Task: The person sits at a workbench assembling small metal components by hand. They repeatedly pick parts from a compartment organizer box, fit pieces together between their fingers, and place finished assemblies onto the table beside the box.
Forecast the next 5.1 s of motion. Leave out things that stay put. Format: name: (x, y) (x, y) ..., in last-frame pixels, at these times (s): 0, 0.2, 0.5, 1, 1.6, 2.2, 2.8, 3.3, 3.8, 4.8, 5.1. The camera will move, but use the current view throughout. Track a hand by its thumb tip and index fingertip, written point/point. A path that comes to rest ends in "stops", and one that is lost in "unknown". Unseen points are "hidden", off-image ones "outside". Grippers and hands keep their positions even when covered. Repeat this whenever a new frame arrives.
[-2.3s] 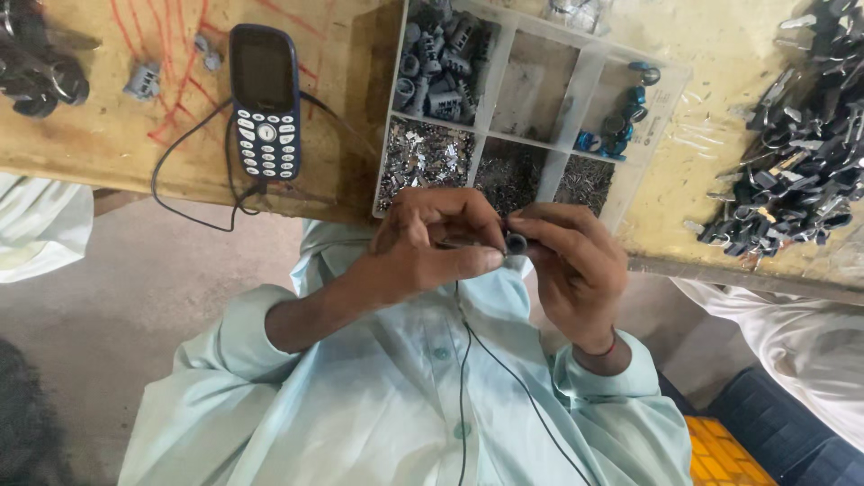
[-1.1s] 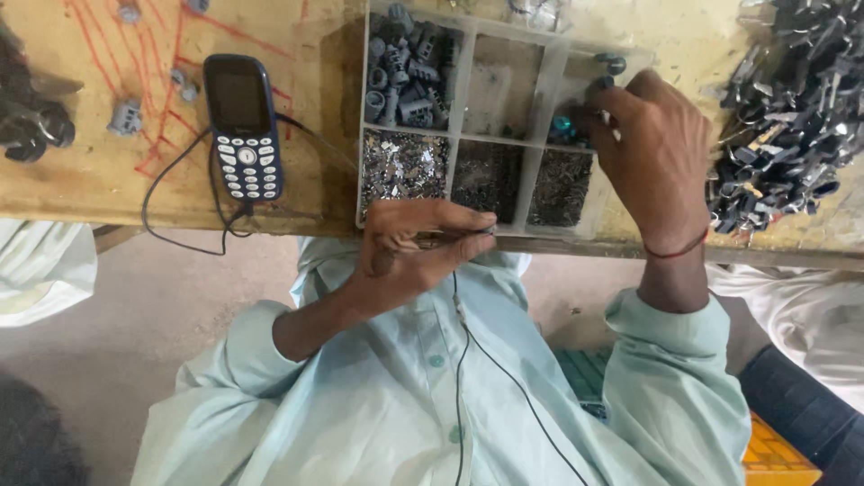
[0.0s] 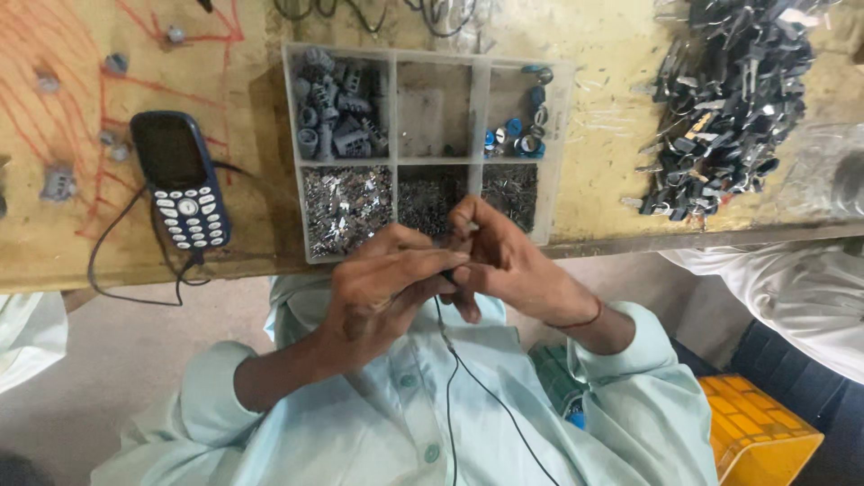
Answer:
grey lock cylinder: (443, 275) (431, 245) (418, 231) (441, 238) (442, 236) (443, 235) (456, 262) (458, 241) (446, 242) (444, 248) (441, 250)
blue lock cap: (456, 275) (446, 243) (434, 231) (459, 241) (458, 238) (459, 237) (471, 265) (471, 246) (459, 247) (458, 254) (455, 255)
tangled bunch of black keys: hidden hidden outside (721, 269) (664, 146) (675, 179) (667, 196) hidden hidden hidden hidden
pair of black-headed keys: hidden hidden hidden hidden hidden hidden hidden hidden hidden (725, 156) (716, 183)
left hand: (448, 292)/(462, 259) (442, 252)/(442, 229) (430, 240)/(431, 215) (449, 252)/(458, 224) (449, 249)/(456, 222) (451, 253)/(458, 223) (462, 278)/(473, 251) (460, 258)/(472, 231) (448, 253)/(462, 228) (448, 262)/(459, 237) (445, 264)/(456, 240)
right hand: (452, 277)/(446, 232) (666, 66)/(670, 40) (797, 3)/(770, 12) (831, 111)/(812, 110) (659, 176)/(667, 155) (784, 164)/(741, 159) (839, 225)/(780, 244) unknown

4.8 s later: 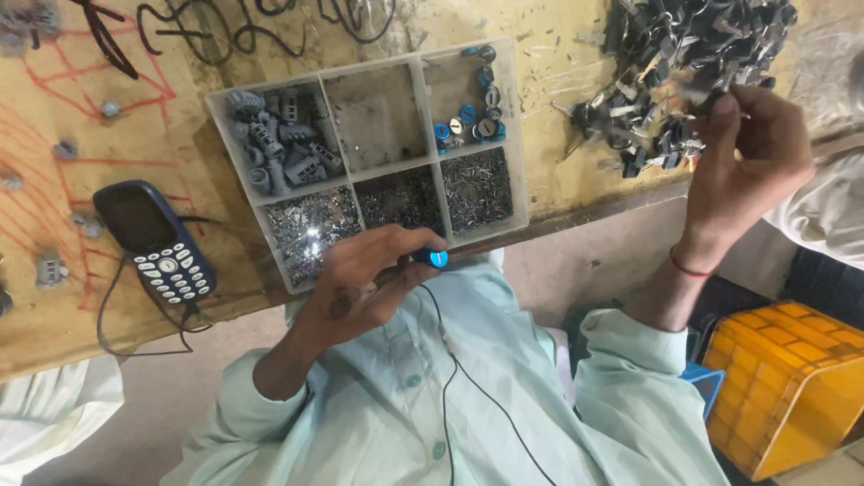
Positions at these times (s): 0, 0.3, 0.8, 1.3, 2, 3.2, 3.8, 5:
grey lock cylinder: (423, 255) (420, 258) (408, 259) (434, 249) (454, 266) (533, 138) stops
pair of black-headed keys: (710, 92) (702, 125) (651, 113) (547, 212) (471, 265) (549, 160) stops
left hand: (431, 268)/(435, 242) (428, 271)/(432, 246) (420, 271)/(420, 243) (431, 261)/(430, 237) (454, 283)/(447, 244) (362, 261)/(361, 244) (412, 247)/(404, 226) (422, 256)/(422, 241)
right hand: (735, 104)/(742, 101) (708, 145)/(712, 141) (654, 120)/(661, 94) (553, 185)/(540, 174) (480, 281)/(452, 218) (406, 223)/(402, 210) (438, 228)/(436, 236) (468, 216)/(467, 207)

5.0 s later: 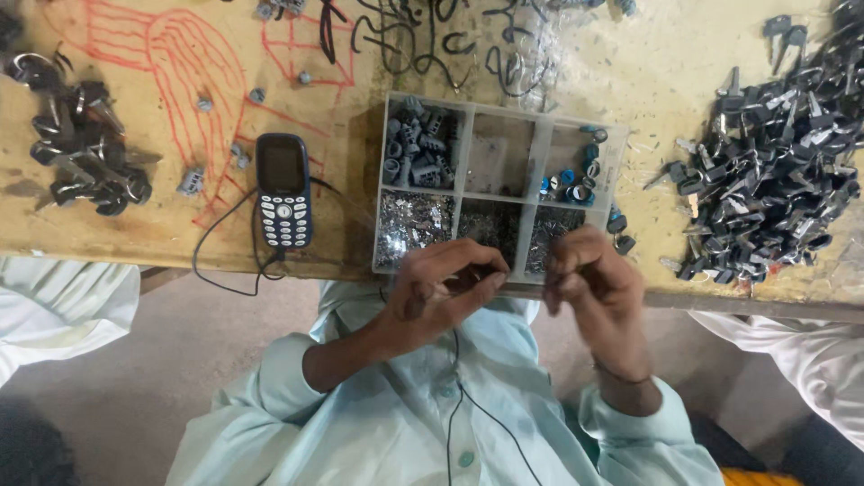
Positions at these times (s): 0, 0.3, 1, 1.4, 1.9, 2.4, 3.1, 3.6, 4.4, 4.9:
grey lock cylinder: hidden hidden hidden hidden hidden (503, 252) (515, 280) (514, 295) (491, 287) (508, 293)
left hand: (496, 284)/(499, 272) (497, 277)/(508, 268) (571, 288)/(576, 277) (570, 278)/(573, 274) (491, 307)/(496, 297) (492, 271)/(492, 267) (501, 294)/(494, 289) (504, 305)/(493, 305) (492, 295)/(493, 285) (489, 312)/(489, 296)
right hand: (546, 265)/(548, 256) (526, 282)/(533, 277) (583, 286)/(600, 270) (591, 268)/(607, 243) (437, 142)/(445, 132) (524, 261)/(511, 240) (532, 269)/(520, 265) (530, 288)/(520, 281) (589, 186)/(603, 179) (525, 293)/(538, 282)

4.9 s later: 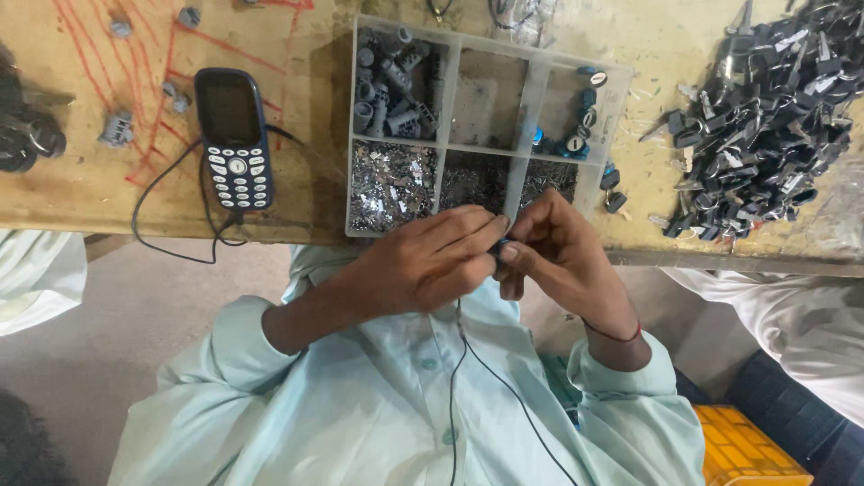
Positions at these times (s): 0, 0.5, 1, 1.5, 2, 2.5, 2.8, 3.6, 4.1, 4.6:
grey lock cylinder: (609, 174) (609, 174) (482, 188) (557, 132) hidden hidden hidden hidden hidden hidden
pair of black-headed keys: (614, 200) (620, 206) (510, 229) (594, 118) hidden hidden hidden hidden hidden hidden
grey lock cylinder: (494, 251) (487, 244) (481, 235) (588, 145) hidden hidden hidden hidden hidden hidden
left hand: (475, 272)/(476, 255) (487, 245)/(499, 226) (480, 247)/(487, 227) (449, 277)/(432, 270) (393, 209)/(386, 204) (414, 220)/(423, 203) (467, 219)/(481, 197) (473, 235)/(486, 221) (470, 233)/(469, 221) (492, 246)/(492, 234)
right hand: (512, 250)/(525, 239) (617, 218)/(639, 197) (502, 243)/(543, 223) (526, 217)/(562, 125) (474, 207)/(484, 193) (494, 195)/(495, 181) (502, 205)/(494, 207) (501, 224)/(502, 221) (540, 221)/(551, 207) (515, 259)/(520, 245)

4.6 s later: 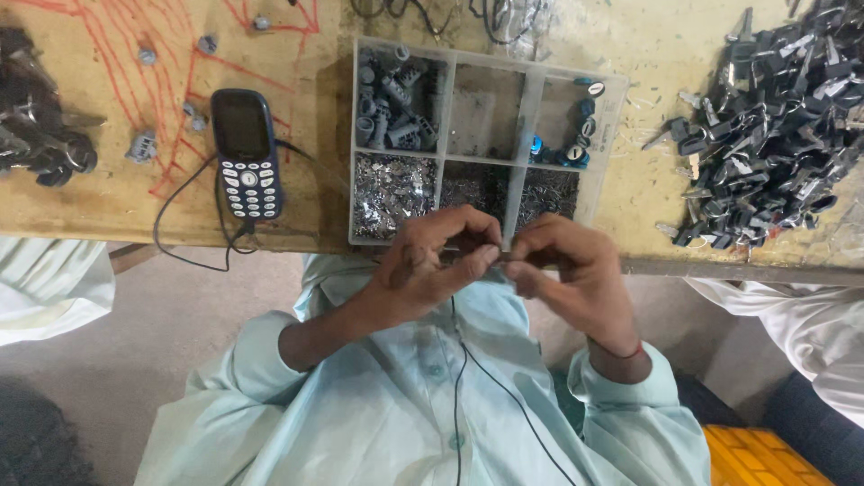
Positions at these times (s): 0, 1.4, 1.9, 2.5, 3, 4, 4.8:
grey lock cylinder: hidden hidden (492, 231) (496, 243) (491, 239) (493, 238) (479, 267)
blue lock cap: (536, 144) (536, 144) (536, 144) (536, 144) (536, 144) (590, 153) (496, 266)
left hand: (492, 255)/(492, 243) (460, 254)/(473, 244) (450, 248)/(457, 236) (477, 262)/(473, 253) (482, 245)/(468, 239) (477, 252)/(494, 241) (490, 275)/(494, 251)
right hand: (516, 268)/(522, 254) (505, 204)/(496, 182) (496, 231)/(506, 191) (519, 242)/(493, 224) (512, 243)/(492, 225) (604, 148)/(610, 157) (630, 188)/(633, 178)

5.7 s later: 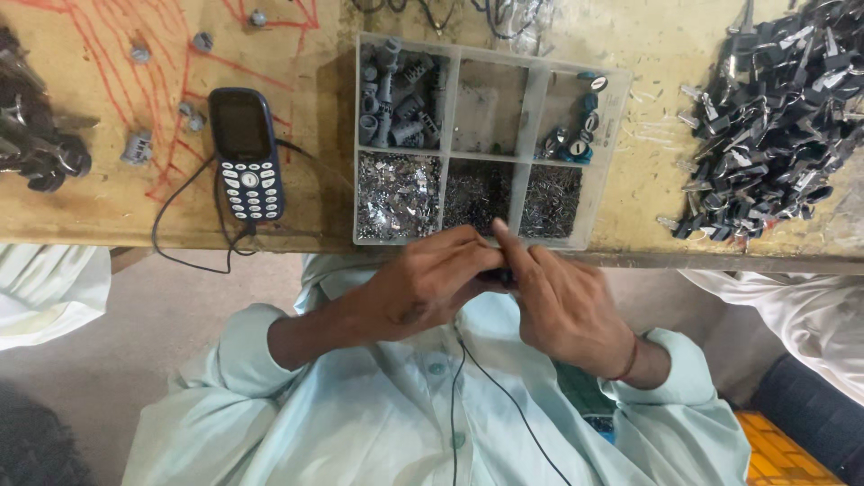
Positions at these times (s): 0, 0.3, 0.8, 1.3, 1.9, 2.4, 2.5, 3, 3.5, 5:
grey lock cylinder: (491, 274) (706, 178) (633, 159) stops
pair of black-headed keys: (508, 275) (704, 194) (629, 197) stops
left hand: (500, 291)/(509, 261) (472, 258)/(476, 215) (406, 240)/(397, 228) (438, 238)/(443, 224) (483, 251)/(492, 234) (485, 252)/(502, 237) (489, 247)/(495, 216) (471, 269)/(471, 259) (487, 264)/(490, 250) (493, 252)/(499, 235)
right hand: (527, 280)/(510, 226) (673, 193)/(700, 151) (476, 219)/(479, 206) (482, 220)/(482, 207) (515, 236)/(515, 233) (509, 240)/(518, 231) (511, 240)/(524, 232) (546, 222)/(554, 213) (563, 209)/(566, 195) (527, 254)/(532, 248)

